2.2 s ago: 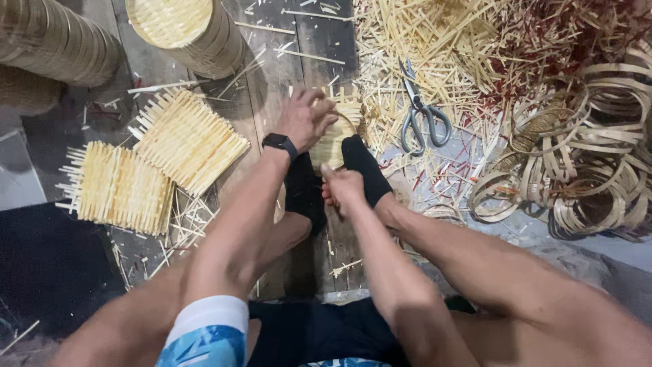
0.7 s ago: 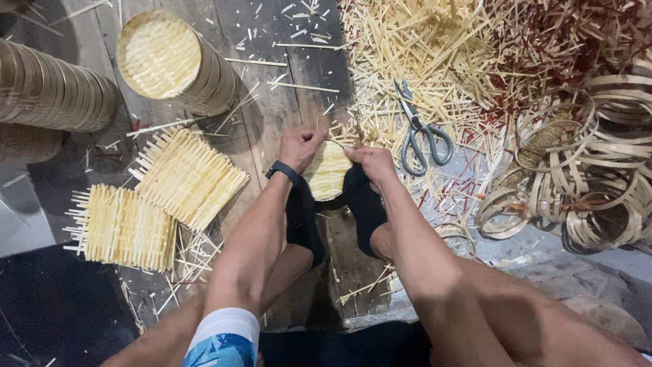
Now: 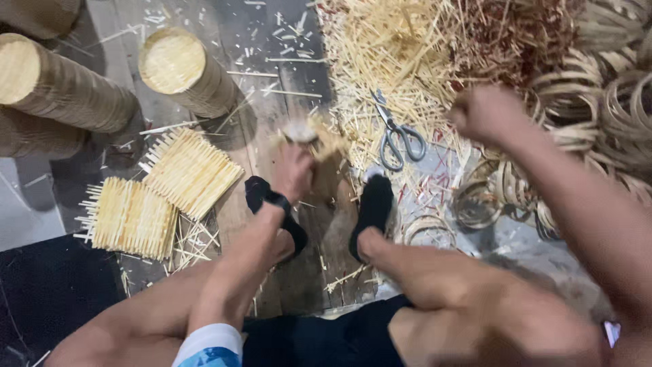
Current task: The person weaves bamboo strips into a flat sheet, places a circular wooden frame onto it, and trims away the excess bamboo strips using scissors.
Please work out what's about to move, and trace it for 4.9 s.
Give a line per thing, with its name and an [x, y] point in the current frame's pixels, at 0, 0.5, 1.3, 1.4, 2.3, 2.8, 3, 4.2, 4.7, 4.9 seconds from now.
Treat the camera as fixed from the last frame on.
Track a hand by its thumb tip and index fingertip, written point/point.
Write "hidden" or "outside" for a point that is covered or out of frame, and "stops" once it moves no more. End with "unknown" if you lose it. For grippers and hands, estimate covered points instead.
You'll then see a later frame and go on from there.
grey metal scissors: [393, 131] [392, 126] [380, 166] [370, 161] [365, 142] [361, 143] [370, 145] [357, 142] [367, 141] [369, 142]
round wooden mold with block handle: [306, 138] [316, 152] [322, 153] [323, 152] [330, 155] [328, 154] [325, 153] stops
circular bamboo frame: [316, 143] [317, 147] [324, 149] [324, 147] [331, 152] [328, 152] [325, 149] stops
left hand: [305, 162]/[310, 159] [332, 158]/[310, 122] [337, 156]/[309, 140] [339, 154]/[312, 137] [334, 169]/[325, 132] [326, 165]/[336, 132] [340, 161]/[308, 137] [337, 161]/[311, 138] [323, 171]/[321, 139] [324, 171]/[324, 141]
right hand: [445, 118]/[455, 119] [400, 157]/[413, 136] [376, 178]/[397, 170] [371, 175]/[390, 163] [379, 157]/[394, 139] [381, 154]/[393, 145] [389, 151]/[396, 142] [372, 152]/[386, 139] [379, 150]/[393, 140] [381, 151]/[398, 140]

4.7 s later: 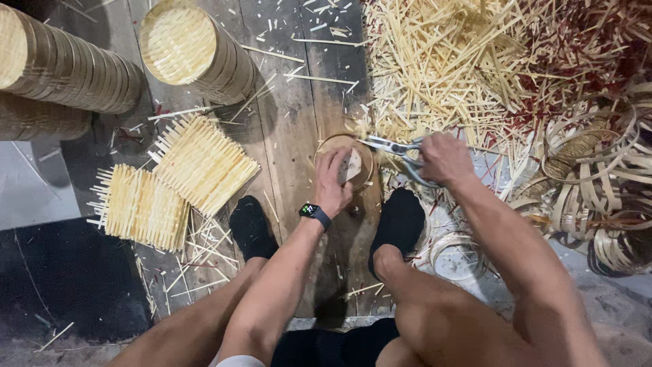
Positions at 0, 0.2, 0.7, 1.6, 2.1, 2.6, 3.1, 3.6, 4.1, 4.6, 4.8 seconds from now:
grey metal scissors: [400, 151] [402, 151] [395, 150] [453, 133] stops
round wooden mold with block handle: [346, 163] [347, 164] [346, 165] [356, 173] [356, 173] [355, 169] [352, 167] [366, 176] [390, 184] [384, 191] [388, 191]
woven bamboo sheet: hidden hidden hidden hidden hidden hidden hidden hidden [334, 163] [326, 140] [218, 40]
circular bamboo frame: [344, 161] [347, 162] [346, 162] [355, 169] [355, 170] [355, 171] [352, 167] [358, 167] [334, 163] [326, 140] [218, 40]
left hand: [346, 182]/[347, 148] [346, 182]/[351, 151] [360, 183]/[360, 161] [348, 143]/[345, 142] [324, 155]/[321, 157] [330, 171]/[327, 168] [334, 177]/[337, 172] [351, 163]/[352, 154] [308, 174]/[308, 167] [310, 173]/[323, 164] [231, 101]/[240, 86]
right hand: [413, 161]/[430, 151] [415, 163]/[436, 151] [410, 164]/[432, 152] [375, 161]/[378, 158] [381, 173]/[384, 171] [381, 176]/[382, 178] [376, 176]/[378, 178] [361, 184]/[373, 170] [402, 185]/[397, 175] [394, 198]/[396, 179] [397, 196]/[398, 179]

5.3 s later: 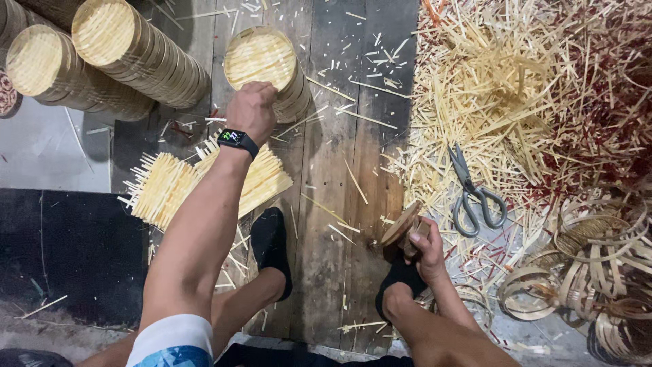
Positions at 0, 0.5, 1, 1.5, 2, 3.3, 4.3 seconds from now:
round wooden mold with block handle: [405, 228] [373, 205] [371, 197] [371, 197] hidden hidden hidden
woven bamboo sheet: [244, 175] [244, 175] [241, 163] [246, 153] [373, 192] stops
left hand: [267, 99]/[276, 94] [357, 191]/[358, 195] [258, 185]/[245, 157] [253, 151]/[253, 146] [355, 205]/[350, 191] [317, 186]/[304, 174] [341, 194]/[340, 186]
right hand: [416, 236]/[417, 220] [408, 201]/[387, 188] [394, 208]/[390, 216] [412, 206]/[403, 207] [394, 206]/[400, 202] [650, 243]/outside [563, 216]/[589, 211]

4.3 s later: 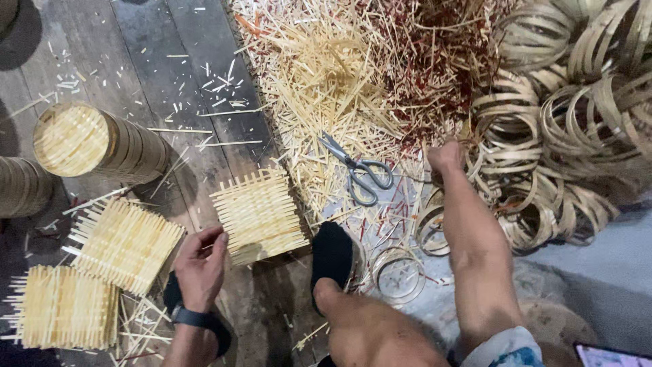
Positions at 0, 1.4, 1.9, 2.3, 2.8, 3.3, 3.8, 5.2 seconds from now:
woven bamboo sheet: [259, 216] [259, 216] [259, 216] [259, 216] [259, 216] [259, 216] [259, 216] [275, 213]
circular bamboo frame: [423, 165] [268, 329] [202, 259] [234, 243] [246, 214] [265, 214] [262, 214] [276, 220]
left hand: [222, 236]/[219, 228] [185, 243]/[214, 287] [147, 231]/[188, 225] [195, 212]/[199, 231] [203, 206]/[209, 211] [236, 219]/[230, 214] [234, 218]/[228, 218] [264, 197]/[264, 193]
right hand: [432, 151]/[449, 138] [217, 317]/[216, 296] [231, 210]/[232, 203] [244, 205]/[255, 224] [272, 198]/[278, 195] [288, 200]/[290, 193] [286, 201]/[289, 196] [277, 242]/[281, 252]

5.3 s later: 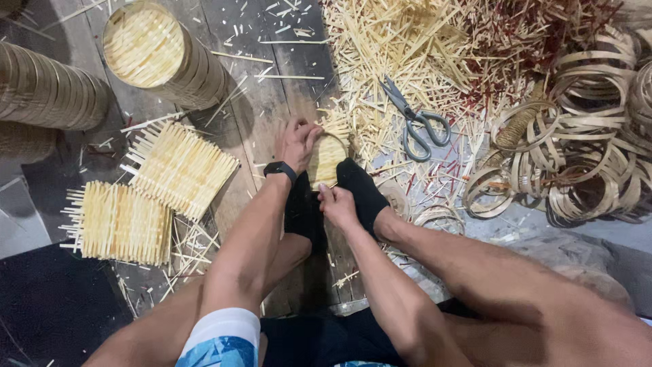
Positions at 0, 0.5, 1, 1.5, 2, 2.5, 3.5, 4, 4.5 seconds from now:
grey metal scissors: [414, 118] [414, 118] [414, 118] [414, 118] [406, 131] [393, 148] [377, 145] stops
round wooden mold with block handle: hidden [321, 192] [321, 192] [318, 153] [320, 153] [321, 148] [320, 154] [326, 153] [321, 151]
woven bamboo sheet: [328, 153] [321, 160] [316, 158] [328, 151] [334, 142] [334, 140] hidden hidden hidden
circular bamboo frame: [325, 161] [321, 160] [315, 159] [321, 157] [323, 150] stops
left hand: [317, 130]/[317, 128] [314, 127]/[309, 134] [304, 135]/[298, 142] [328, 191]/[332, 182] [339, 164]/[323, 134] [336, 161]/[312, 137] [334, 157]/[301, 137] [335, 166]/[314, 135] [333, 163]/[315, 137]
right hand: [321, 186]/[322, 201] [334, 138]/[342, 147] [396, 85]/[400, 105] [430, 150]/[433, 150] [418, 159]/[425, 143] [370, 175]/[375, 176] [391, 152]/[401, 144] [390, 149]/[404, 136] [393, 145]/[402, 135]

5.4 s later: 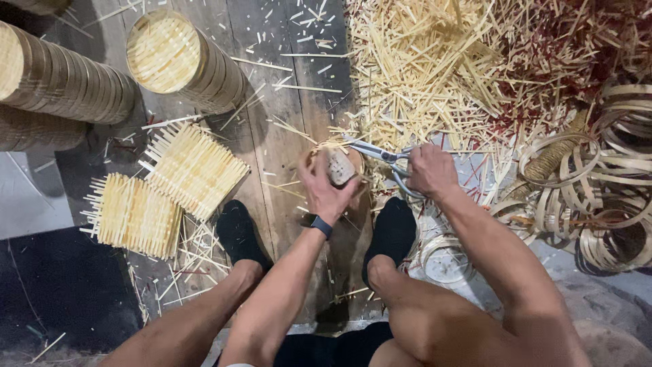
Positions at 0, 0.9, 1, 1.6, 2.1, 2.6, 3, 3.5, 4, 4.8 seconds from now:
grey metal scissors: [390, 159] [388, 156] [394, 163] [392, 163] [393, 160] [390, 161] [390, 162] [411, 149] [439, 166] [428, 128]
round wooden mold with block handle: [337, 165] [338, 165] [338, 164] [339, 167] [340, 169] [339, 171] [340, 174] [342, 176] [342, 170] [349, 179]
circular bamboo frame: [337, 167] [338, 165] [338, 164] [339, 167] [339, 169] [338, 170] [340, 174] [341, 175] [342, 169] [350, 173]
left hand: [354, 179]/[326, 149] [351, 180]/[329, 149] [353, 177]/[323, 150] [355, 178]/[328, 150] [344, 189]/[343, 155] [353, 186]/[347, 160] [346, 194]/[354, 172] [344, 200]/[354, 175] [350, 181]/[337, 156] [342, 146]/[340, 146]
right hand: [410, 166]/[417, 158] [408, 168]/[417, 161] [403, 173]/[409, 171] [410, 174]/[419, 167] [408, 167]/[419, 158] [404, 173]/[421, 160] [408, 170]/[420, 160] [418, 163]/[435, 162] [437, 168]/[443, 173] [366, 161]/[370, 160]

